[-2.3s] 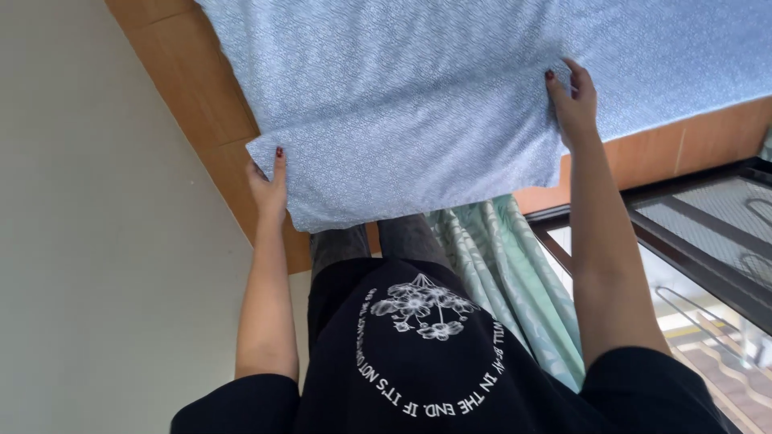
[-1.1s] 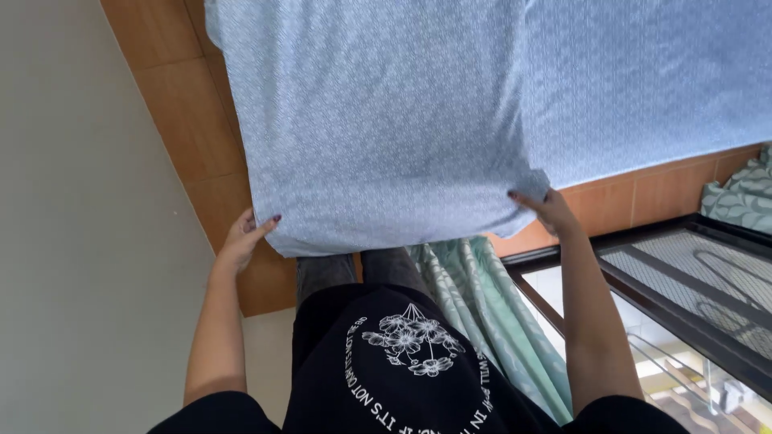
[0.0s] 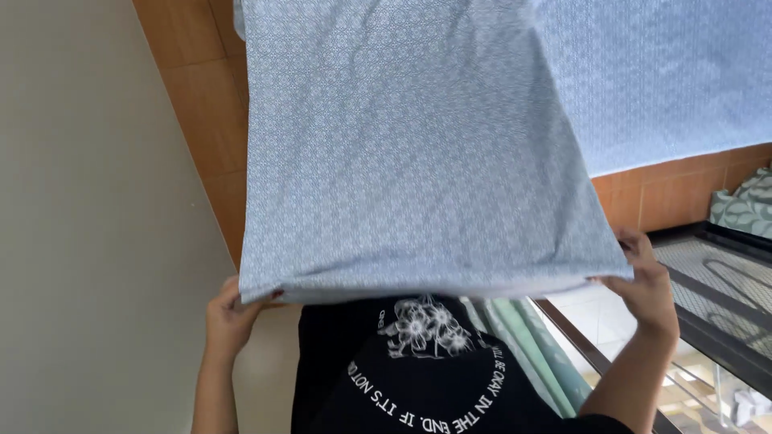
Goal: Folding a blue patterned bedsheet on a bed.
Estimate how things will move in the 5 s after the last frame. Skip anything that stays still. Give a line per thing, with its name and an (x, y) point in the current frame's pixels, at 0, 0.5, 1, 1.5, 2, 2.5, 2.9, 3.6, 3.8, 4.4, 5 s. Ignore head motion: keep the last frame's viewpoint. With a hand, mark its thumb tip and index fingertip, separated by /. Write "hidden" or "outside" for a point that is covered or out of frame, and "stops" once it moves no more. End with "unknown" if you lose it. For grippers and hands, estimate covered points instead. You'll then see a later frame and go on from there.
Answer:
blue patterned bedsheet: (410, 157) (414, 109) (400, 79) (401, 71) (400, 84) (403, 76) (397, 119) (403, 136) (403, 132) (410, 131) (410, 137)
left hand: (270, 298)/(269, 285) (215, 119)/(201, 104) (251, 30)/(228, 27) (278, 103)/(277, 115) (285, 115)/(269, 119) (284, 114)/(282, 114) (282, 194)/(281, 195) (268, 103)/(261, 110) (287, 90)/(274, 98) (258, 109)/(262, 105) (299, 137)/(277, 135)
right hand: (593, 284)/(598, 261) (597, 107)/(608, 85) (544, 35)/(555, 44) (544, 80)/(548, 109) (535, 103)/(542, 114) (538, 107)/(536, 105) (538, 190)/(540, 177) (570, 101)/(558, 107) (528, 83)/(541, 100) (590, 122)/(579, 128) (524, 140)/(534, 137)

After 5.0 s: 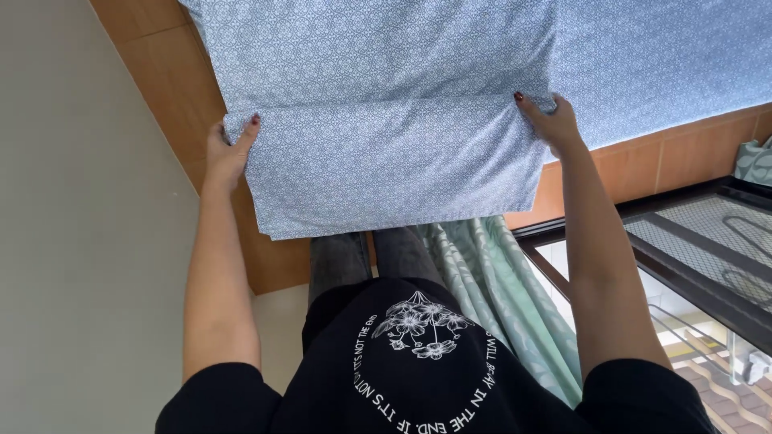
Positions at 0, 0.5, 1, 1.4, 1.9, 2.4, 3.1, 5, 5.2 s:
blue patterned bedsheet: (386, 108) (389, 113) (392, 183) (374, 254) (361, 69) outside (369, 10) (376, 70) (380, 64)
left hand: (253, 118)/(232, 117) (237, 149)/(235, 141) (183, 327)/(172, 324) (106, 342)/(91, 340) (63, 124)/(47, 114) outside (208, 35)/(211, 56) (211, 60)/(201, 60) (232, 88)/(206, 66)
right hand: (522, 102)/(535, 96) (540, 122)/(544, 111) (629, 291)/(648, 270) (672, 341)/(705, 319) (681, 96)/(712, 86) outside (533, 22)/(550, 45) (534, 45)/(543, 51) (534, 40)/(549, 45)

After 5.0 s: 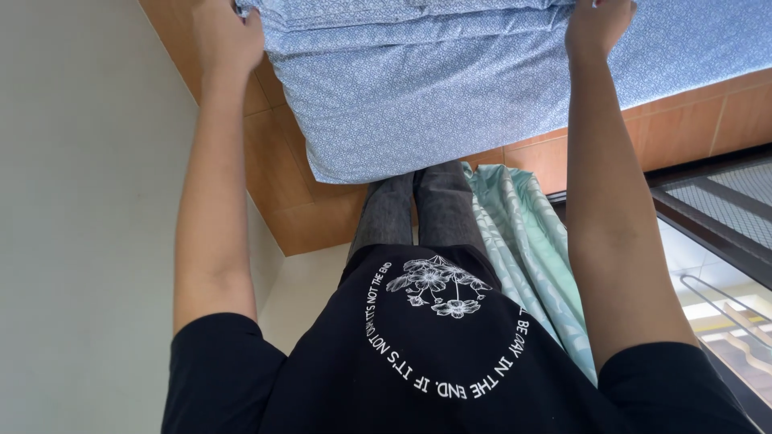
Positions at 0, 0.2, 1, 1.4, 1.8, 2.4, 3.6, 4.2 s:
blue patterned bedsheet: (416, 17) (421, 9) (420, 2) (420, 12) (427, 18) (410, 22) outside outside
left hand: (254, 10)/(244, 10) (274, 40)/(250, 18) (275, 59)/(246, 34) (277, 44)/(256, 48) (245, 71)/(239, 72) (241, 33)/(253, 51) (232, 40)/(225, 44) (207, 42)/(220, 43)
right hand: outside outside outside outside (624, 15)/(618, 14) (589, 21)/(610, 32) (587, 18)/(586, 21) (636, 7)/(609, 37)

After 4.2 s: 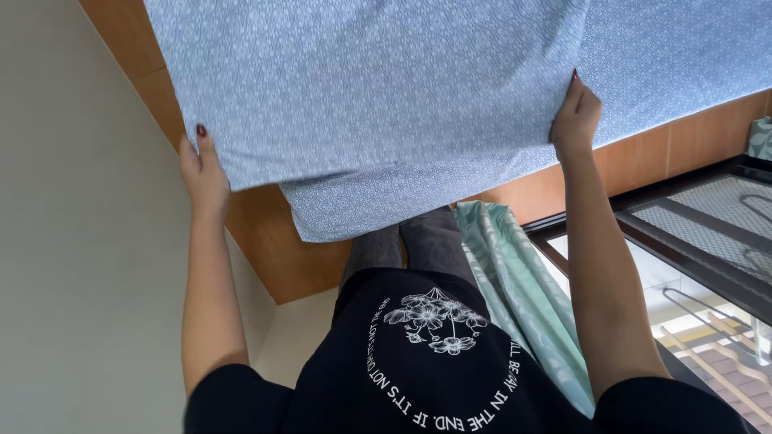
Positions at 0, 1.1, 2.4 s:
blue patterned bedsheet: (374, 84) (380, 141) (367, 148)
left hand: (201, 134)/(212, 131) (256, 168)/(248, 168) (147, 174)/(121, 175)
right hand: (578, 77)/(560, 100) (519, 149)/(517, 141) (593, 193)/(597, 188)

